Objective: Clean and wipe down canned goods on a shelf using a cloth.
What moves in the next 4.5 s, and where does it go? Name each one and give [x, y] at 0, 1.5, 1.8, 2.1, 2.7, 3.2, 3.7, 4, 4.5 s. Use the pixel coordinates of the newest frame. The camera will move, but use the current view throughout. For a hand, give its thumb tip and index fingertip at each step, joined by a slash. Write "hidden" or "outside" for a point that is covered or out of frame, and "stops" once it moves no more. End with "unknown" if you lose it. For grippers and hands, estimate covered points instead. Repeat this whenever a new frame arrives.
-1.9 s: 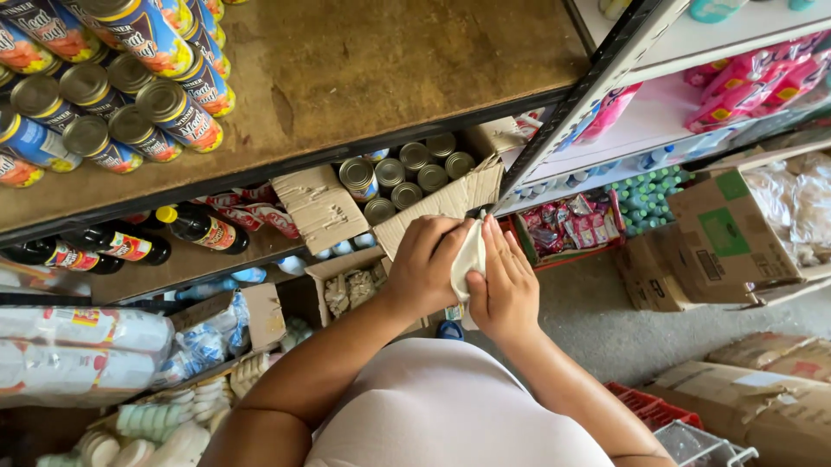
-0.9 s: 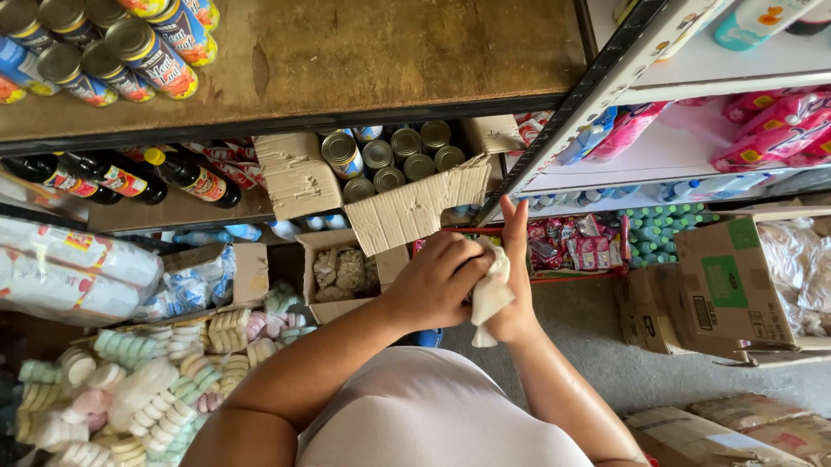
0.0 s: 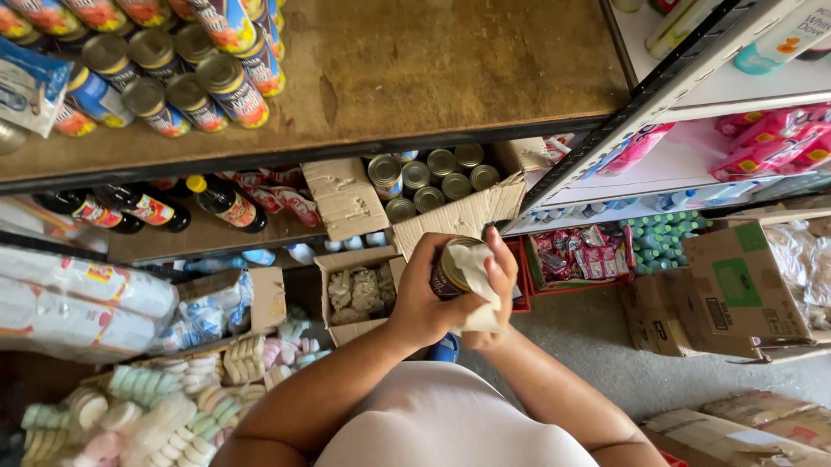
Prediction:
blue-labelled meat loaf can: [454, 269] [451, 246] [490, 237] [565, 250] [651, 290] [648, 291] [638, 282] [617, 252] [473, 226]
white wiping cloth: [478, 285] [488, 255] [528, 246] [602, 266] [687, 310] [684, 308] [673, 299] [651, 268] [510, 229]
right hand: [484, 306]/[485, 258] [477, 251]/[449, 225] [518, 244]/[488, 217] [595, 263]/[571, 229] [681, 304]/[660, 269] [678, 302]/[652, 272] [665, 293]/[639, 260] [644, 261]/[616, 228] [509, 217]/[462, 203]

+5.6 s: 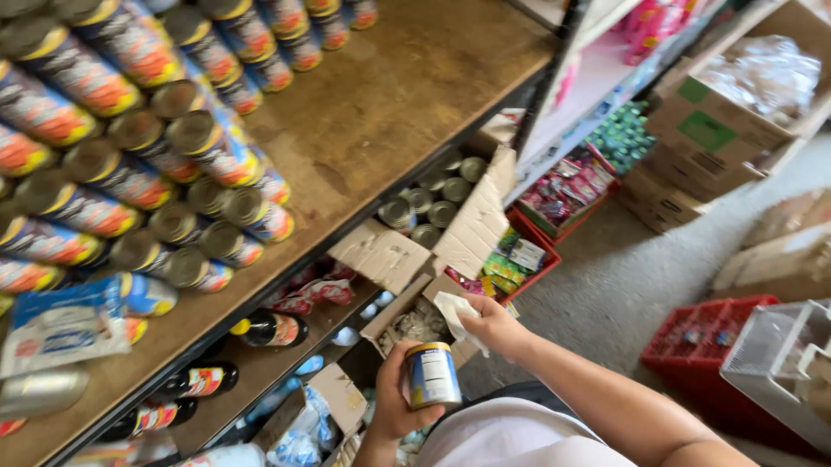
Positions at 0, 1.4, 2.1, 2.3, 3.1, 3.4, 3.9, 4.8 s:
blue-labelled meat loaf can: [430, 375] [677, 395] [715, 455] outside [696, 428] [700, 459] [677, 433] [540, 368]
white wiping cloth: [458, 318] [726, 390] outside outside [744, 434] [724, 440] [730, 423] [566, 343]
left hand: [442, 406]/[429, 348] [693, 414]/[674, 373] outside/[740, 446] outside/[738, 423] [702, 440]/[688, 381] outside/[707, 409] [700, 446]/[673, 389] [549, 377]/[560, 296]
right hand: [461, 322]/[446, 309] [771, 405]/[767, 396] outside/[743, 466] outside/[740, 458] outside/[742, 439] outside/[722, 442] [696, 448]/[722, 419] [552, 402]/[547, 350]

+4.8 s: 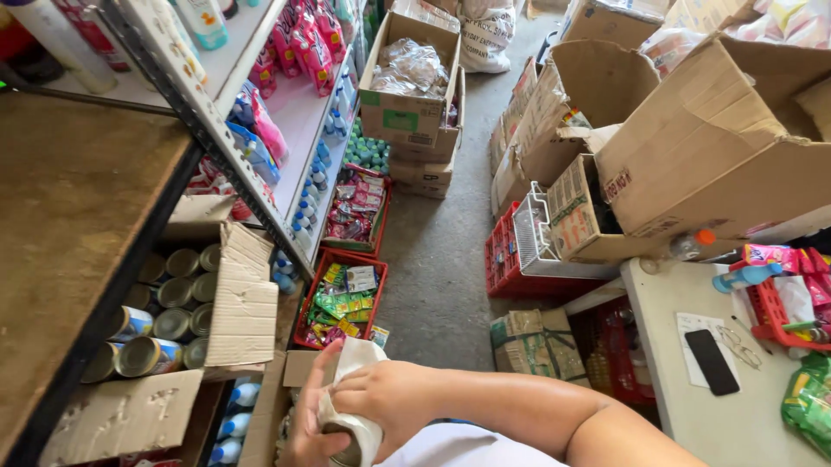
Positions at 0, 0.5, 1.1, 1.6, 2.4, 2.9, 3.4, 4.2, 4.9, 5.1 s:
blue-labelled meat loaf can: [344, 431] [292, 411] [336, 385] [347, 346] [318, 358] [274, 407] [279, 402] [279, 427] [271, 420] [289, 429]
white wiping cloth: [355, 389] [289, 400] [311, 420] [360, 364] [385, 370] [341, 385] [348, 405] [337, 395] [350, 425] [307, 425]
left hand: [346, 440]/[341, 340] [294, 413]/[290, 388] [291, 375]/[349, 368] [319, 369]/[336, 327] [303, 390]/[305, 328] [280, 439]/[245, 389] [308, 440]/[212, 385] [289, 442]/[243, 376] outside/[230, 389] outside/[255, 376]
right hand: [368, 456]/[338, 412] [284, 420]/[277, 402] [314, 424]/[315, 422] [344, 362]/[327, 343] [397, 378]/[350, 369] [346, 411]/[301, 370] [347, 417]/[315, 373] [328, 418]/[287, 386] [363, 436]/[299, 396] [343, 463]/[275, 402]

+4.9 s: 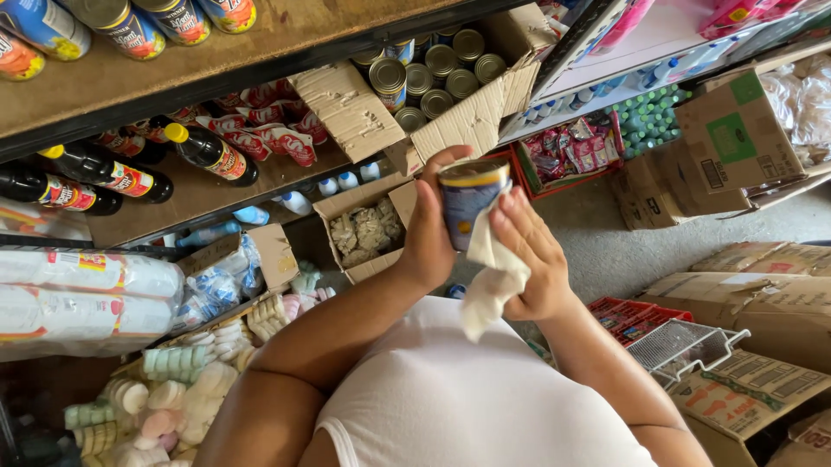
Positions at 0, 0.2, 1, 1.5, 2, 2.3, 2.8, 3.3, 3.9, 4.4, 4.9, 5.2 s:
blue-labelled meat loaf can: [474, 202] [476, 223] [493, 221] [498, 250] [556, 260] [585, 243] [584, 250] [550, 234] [429, 189] [363, 161] [310, 163] [284, 139]
white wiping cloth: [492, 274] [481, 236] [493, 254] [514, 250] [570, 258] [609, 271] [573, 293] [592, 218] [484, 186] [398, 162] [335, 163] [336, 202]
left hand: [420, 188]/[472, 150] [426, 216]/[490, 165] [463, 324]/[466, 148] [509, 327]/[486, 171] [541, 321]/[534, 154] [568, 279]/[564, 174] [552, 252]/[564, 232] [559, 253]/[533, 215] [444, 221]/[400, 147] [395, 192]/[350, 126] [339, 158]/[319, 138] [290, 144]/[280, 116]
right hand: [491, 291]/[490, 214] [466, 286]/[484, 196] [477, 298]/[471, 256] [498, 281]/[520, 220] [555, 298]/[567, 221] [613, 283]/[608, 236] [581, 310]/[565, 284] [593, 224]/[577, 209] [482, 209]/[471, 186] [386, 195]/[381, 119] [324, 229]/[340, 148] [337, 256]/[336, 194]

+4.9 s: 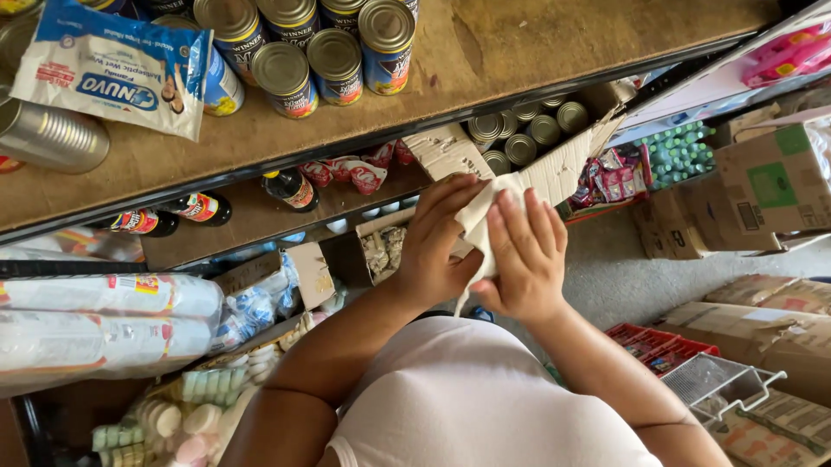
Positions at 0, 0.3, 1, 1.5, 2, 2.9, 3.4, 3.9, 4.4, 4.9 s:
blue-labelled meat loaf can: [470, 231] [469, 217] [472, 226] [535, 221] [632, 194] [676, 181] [671, 165] [682, 170] [711, 187] [638, 173]
white wiping cloth: [482, 227] [478, 265] [492, 267] [522, 258] [596, 250] [670, 223] [675, 221] [690, 202] [734, 185] [649, 211]
left hand: [499, 228]/[487, 209] [475, 222]/[468, 194] [472, 230]/[471, 213] [540, 232]/[545, 198] [635, 213]/[621, 173] [683, 188]/[668, 155] [672, 175]/[663, 147] [694, 181]/[679, 146] [736, 211]/[688, 153] [614, 173]/[620, 150]
right hand: [469, 294]/[486, 210] [484, 323]/[474, 254] [493, 292]/[496, 232] [525, 264]/[529, 219] [611, 248]/[607, 234] [667, 238]/[663, 190] [661, 234]/[671, 182] [697, 225]/[680, 180] [754, 183]/[729, 139] [651, 224]/[661, 184]

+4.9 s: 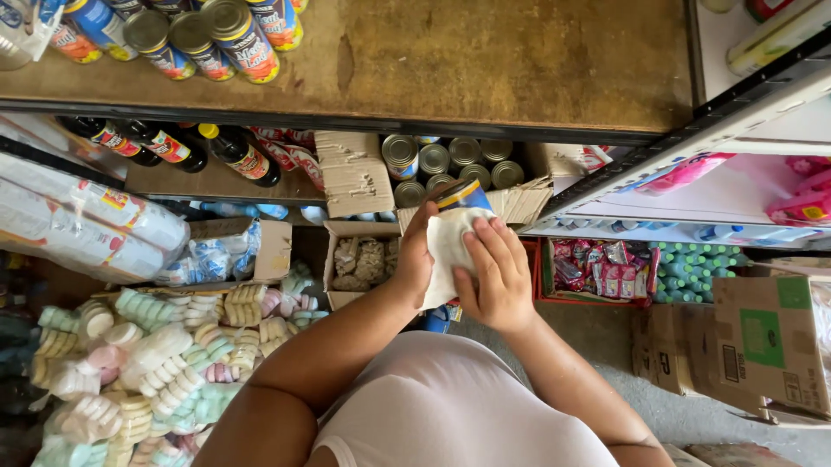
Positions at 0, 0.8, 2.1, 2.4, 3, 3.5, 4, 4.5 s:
blue-labelled meat loaf can: [464, 214] [331, 199] [269, 199] [275, 192] [288, 199] [285, 201] [288, 213] [264, 261]
white wiping cloth: [451, 252] [326, 210] [261, 215] [261, 209] [267, 220] [261, 212] [292, 220] [229, 238]
left hand: [431, 204]/[455, 187] [329, 204]/[363, 178] [248, 183]/[289, 164] [249, 181]/[289, 163] [270, 194]/[305, 175] [267, 186]/[302, 168] [287, 245]/[309, 190] [289, 250]/[314, 218]
right hand: [453, 267]/[467, 228] [346, 216]/[368, 155] [279, 242]/[267, 218] [296, 223]/[269, 201] [266, 239]/[277, 220] [274, 231]/[267, 206] [271, 234]/[316, 179] [221, 256]/[247, 234]

